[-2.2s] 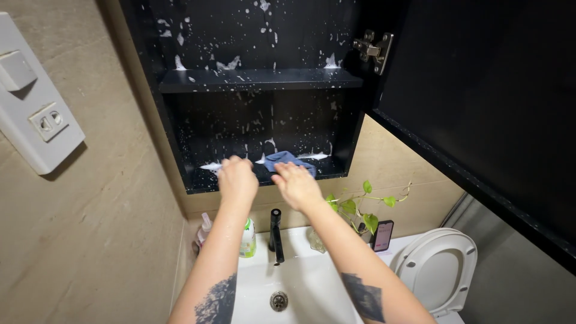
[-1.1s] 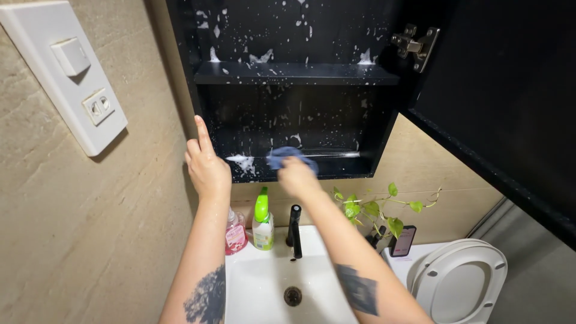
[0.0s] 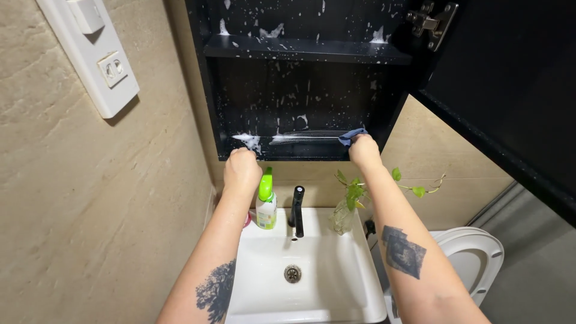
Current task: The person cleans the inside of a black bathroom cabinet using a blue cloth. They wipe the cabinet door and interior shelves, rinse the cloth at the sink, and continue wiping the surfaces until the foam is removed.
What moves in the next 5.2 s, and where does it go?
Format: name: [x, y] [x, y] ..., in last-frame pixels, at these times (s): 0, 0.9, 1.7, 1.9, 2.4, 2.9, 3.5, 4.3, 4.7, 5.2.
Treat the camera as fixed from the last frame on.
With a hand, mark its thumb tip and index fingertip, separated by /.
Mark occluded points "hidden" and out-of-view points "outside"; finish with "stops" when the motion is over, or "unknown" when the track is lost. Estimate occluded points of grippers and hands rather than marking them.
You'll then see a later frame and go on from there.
blue cloth: [353, 137] [310, 152] [285, 149] [305, 153] [306, 151] [314, 148] [342, 143] [359, 148] stops
left hand: [251, 165]/[252, 161] [254, 165]/[254, 162] [258, 163]/[258, 163] [257, 162]/[257, 162] [256, 160]/[257, 160] [257, 160]/[257, 159] [270, 164]/[267, 160] [293, 163]/[293, 163] stops
right hand: [350, 148]/[347, 143] [320, 158]/[313, 153] [301, 156]/[291, 150] [314, 157]/[303, 150] [311, 157]/[301, 150] [319, 154]/[308, 148] [346, 152]/[338, 145] [350, 154]/[350, 155] stops

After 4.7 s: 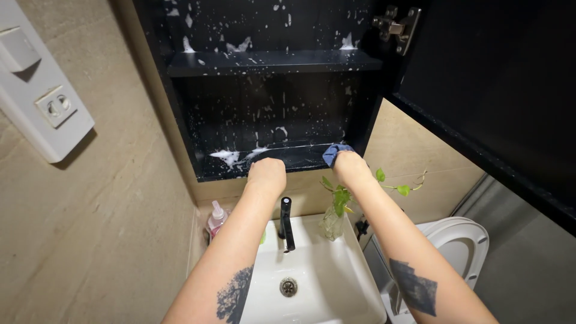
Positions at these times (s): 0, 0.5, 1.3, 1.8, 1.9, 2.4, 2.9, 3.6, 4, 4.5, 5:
blue cloth: [337, 153] [337, 152] [337, 166] [344, 174] [356, 169] [356, 172] [367, 112] [374, 106] [373, 107] [355, 170] [296, 172]
left hand: [275, 175]/[275, 176] [273, 176]/[273, 176] [292, 173]/[293, 168] [302, 133]/[314, 122] [300, 130]/[311, 118] [305, 122]/[317, 108] [301, 121]/[314, 106] [295, 126]/[308, 111] [297, 130]/[310, 115] [279, 147]/[289, 133] [242, 161]/[249, 148]
right hand: [339, 164]/[337, 164] [337, 161]/[336, 161] [339, 169]/[341, 166] [351, 170]/[355, 169] [355, 170]/[358, 169] [360, 166]/[362, 166] [374, 118]/[378, 115] [380, 109]/[383, 105] [379, 112]/[381, 108] [360, 166]/[363, 166] [303, 173]/[307, 171]

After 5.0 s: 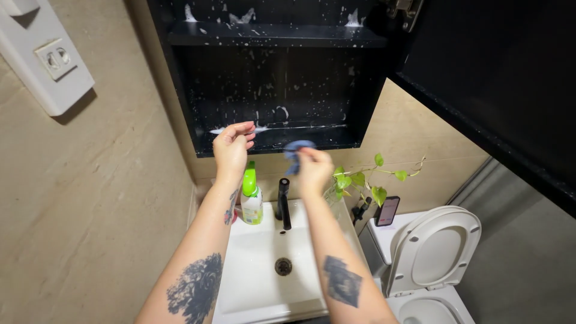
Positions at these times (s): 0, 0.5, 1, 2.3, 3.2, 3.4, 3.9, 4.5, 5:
blue cloth: [297, 153] [311, 151] [297, 150] [223, 151] [176, 101] [157, 47] [208, 139] [185, 72] [191, 71]
left hand: [245, 137]/[252, 125] [256, 140]/[265, 129] [219, 145]/[217, 130] [177, 150]/[166, 131] [164, 134]/[151, 112] [165, 136]/[149, 114] [174, 134]/[163, 113] [187, 103]/[179, 88] [188, 105]/[179, 90]
right hand: [304, 154]/[308, 152] [318, 152]/[321, 153] [300, 153]/[303, 152] [195, 168]/[200, 163] [176, 107]/[172, 104] [164, 59]/[162, 57] [209, 140]/[210, 136] [195, 79]/[192, 74] [197, 65]/[191, 54]

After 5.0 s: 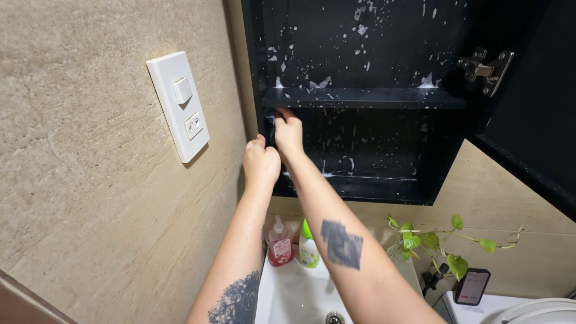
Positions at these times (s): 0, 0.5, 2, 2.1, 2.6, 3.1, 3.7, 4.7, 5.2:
blue cloth: [271, 120] [274, 125] [272, 134] [275, 149] [277, 149] [277, 147] [296, 173] [298, 178] [390, 181]
left hand: [265, 148]/[260, 135] [265, 148]/[260, 135] [263, 148]/[261, 134] [263, 147]/[260, 135] [264, 149]/[260, 134] [265, 154]/[260, 134] [277, 190]/[283, 182] [274, 180]/[262, 160] [274, 181]/[262, 159]
right hand: [276, 115]/[273, 106] [278, 121]/[275, 111] [273, 143]/[271, 141] [273, 153]/[271, 151] [277, 150]/[276, 146] [282, 153]/[279, 151] [288, 186]/[286, 180] [278, 190]/[275, 181] [387, 190]/[377, 180]

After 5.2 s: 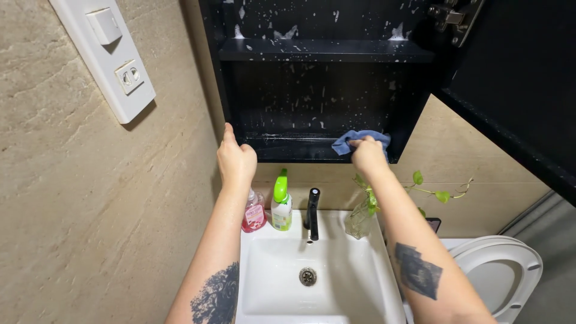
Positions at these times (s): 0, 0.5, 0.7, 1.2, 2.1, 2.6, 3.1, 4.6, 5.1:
blue cloth: [358, 142] [301, 150] [336, 149] [341, 146] [341, 137] [356, 140] [374, 143] [265, 137] [298, 116]
left hand: [240, 147]/[225, 124] [244, 147]/[229, 124] [246, 149]/[232, 126] [261, 151]/[261, 136] [271, 165]/[270, 162] [265, 162]/[267, 157] [267, 125]/[276, 121] [241, 137]/[246, 126] [260, 105]/[264, 91]
right hand: [355, 152]/[346, 141] [307, 159]/[298, 153] [346, 147]/[342, 142] [362, 151]/[352, 144] [340, 145]/[338, 145] [357, 145]/[357, 140] [371, 151]/[364, 145] [274, 150]/[269, 145] [380, 92]/[385, 78]

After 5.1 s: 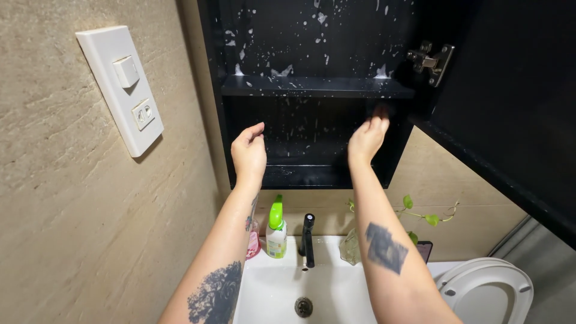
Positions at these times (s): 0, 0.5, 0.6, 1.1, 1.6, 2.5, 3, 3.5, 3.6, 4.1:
blue cloth: [293, 145] [329, 122] [337, 116] [294, 136] [254, 155] [286, 119] [320, 107] [342, 116] [342, 106] [365, 146]
left hand: [258, 136]/[261, 123] [249, 134]/[253, 121] [250, 135]/[253, 122] [237, 142]/[238, 127] [234, 152]/[235, 136] [248, 149]/[250, 135] [262, 150]/[264, 137] [277, 150]/[280, 139] [279, 150]/[283, 138] [284, 151]/[288, 139]
right hand: [369, 122]/[373, 110] [303, 121]/[297, 105] [343, 124]/[343, 111] [267, 119]/[252, 100] [262, 166]/[255, 164] [302, 139]/[287, 131] [337, 127]/[320, 108] [357, 133]/[341, 115] [354, 124]/[341, 106] [365, 155]/[371, 142]

